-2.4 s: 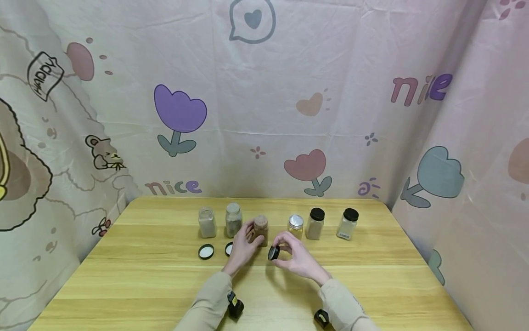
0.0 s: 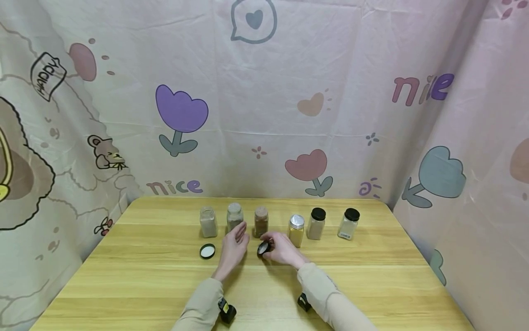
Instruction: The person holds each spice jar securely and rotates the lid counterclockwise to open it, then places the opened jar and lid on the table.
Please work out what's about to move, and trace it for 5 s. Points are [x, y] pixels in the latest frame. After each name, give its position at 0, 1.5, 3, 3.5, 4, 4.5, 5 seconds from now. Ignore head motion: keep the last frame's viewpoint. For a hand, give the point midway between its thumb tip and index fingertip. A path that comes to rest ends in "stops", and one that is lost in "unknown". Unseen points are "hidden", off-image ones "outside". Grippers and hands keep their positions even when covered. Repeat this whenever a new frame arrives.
glass jar of yellow spice: [296, 232] [296, 232] [296, 232] [293, 242] [288, 251] [285, 255] [284, 256]
silver lid: [297, 221] [297, 221] [298, 220] [294, 231] [290, 239] [286, 243] [285, 244]
right hand: [257, 251] [264, 233] [290, 229] [288, 240] [284, 249] [279, 254] [278, 255]

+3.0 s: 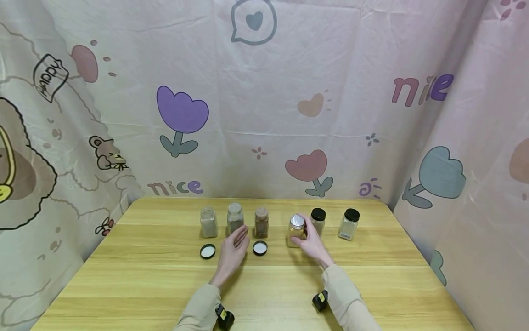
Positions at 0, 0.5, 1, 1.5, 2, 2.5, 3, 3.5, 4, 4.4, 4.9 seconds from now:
glass jar of yellow spice: [296, 233] [293, 243] [288, 251] [285, 255] [284, 256] stops
silver lid: [298, 221] [294, 231] [290, 239] [286, 243] stops
left hand: [241, 235] [245, 236] [265, 241] [281, 245] [283, 246] [282, 247] stops
right hand: [290, 229] [288, 240] [284, 249] [279, 254] [278, 255] stops

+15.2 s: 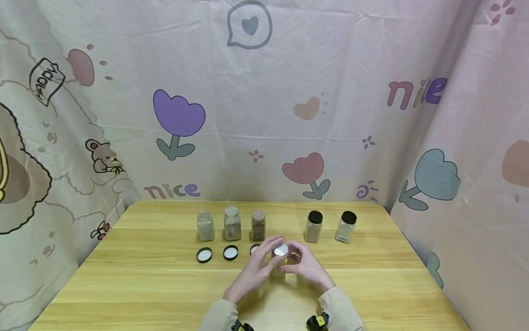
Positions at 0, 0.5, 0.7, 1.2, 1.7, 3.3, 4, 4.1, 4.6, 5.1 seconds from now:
glass jar of yellow spice: [279, 262] [279, 262] [279, 262] [279, 262] [279, 262] [279, 262] [280, 261] [280, 261] [284, 259] [288, 250]
silver lid: [280, 249] [280, 248] [280, 249] [280, 249] [281, 250] [280, 249] [274, 243] [272, 242] [269, 243] [268, 252]
left hand: [279, 251] [278, 250] [277, 249] [278, 251] [277, 251] [281, 251] [274, 243] [273, 243] [270, 245] [268, 254]
right hand: [273, 261] [273, 261] [273, 261] [273, 261] [273, 261] [273, 261] [273, 261] [273, 262] [278, 260] [281, 249]

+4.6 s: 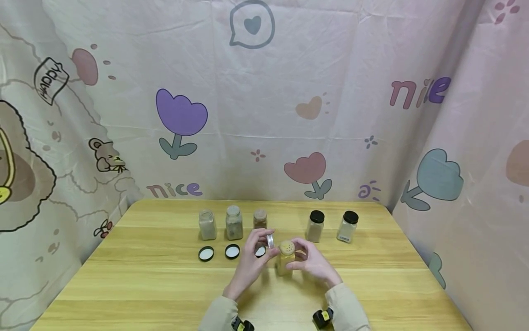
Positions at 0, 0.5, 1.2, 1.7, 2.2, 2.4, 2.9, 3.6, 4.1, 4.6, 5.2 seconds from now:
glass jar of yellow spice: [286, 258] [289, 249] [287, 233] [285, 226] stops
silver lid: [270, 242] [269, 252] [276, 257] [278, 254] [282, 251] stops
black-lidded jar of beige spice: [315, 226] [315, 226] [315, 226] [315, 226] [315, 226] [315, 226] [315, 226] [315, 226] [314, 227] [314, 233] [308, 247]
left hand: [271, 244] [270, 253] [274, 261] [276, 257] [279, 254] [280, 252] [278, 251] [270, 250] [269, 252] stops
right hand: [280, 259] [283, 248] [282, 230] [281, 223] [290, 225] [293, 224] [313, 217] [312, 220] [312, 226] [311, 233] [306, 247]

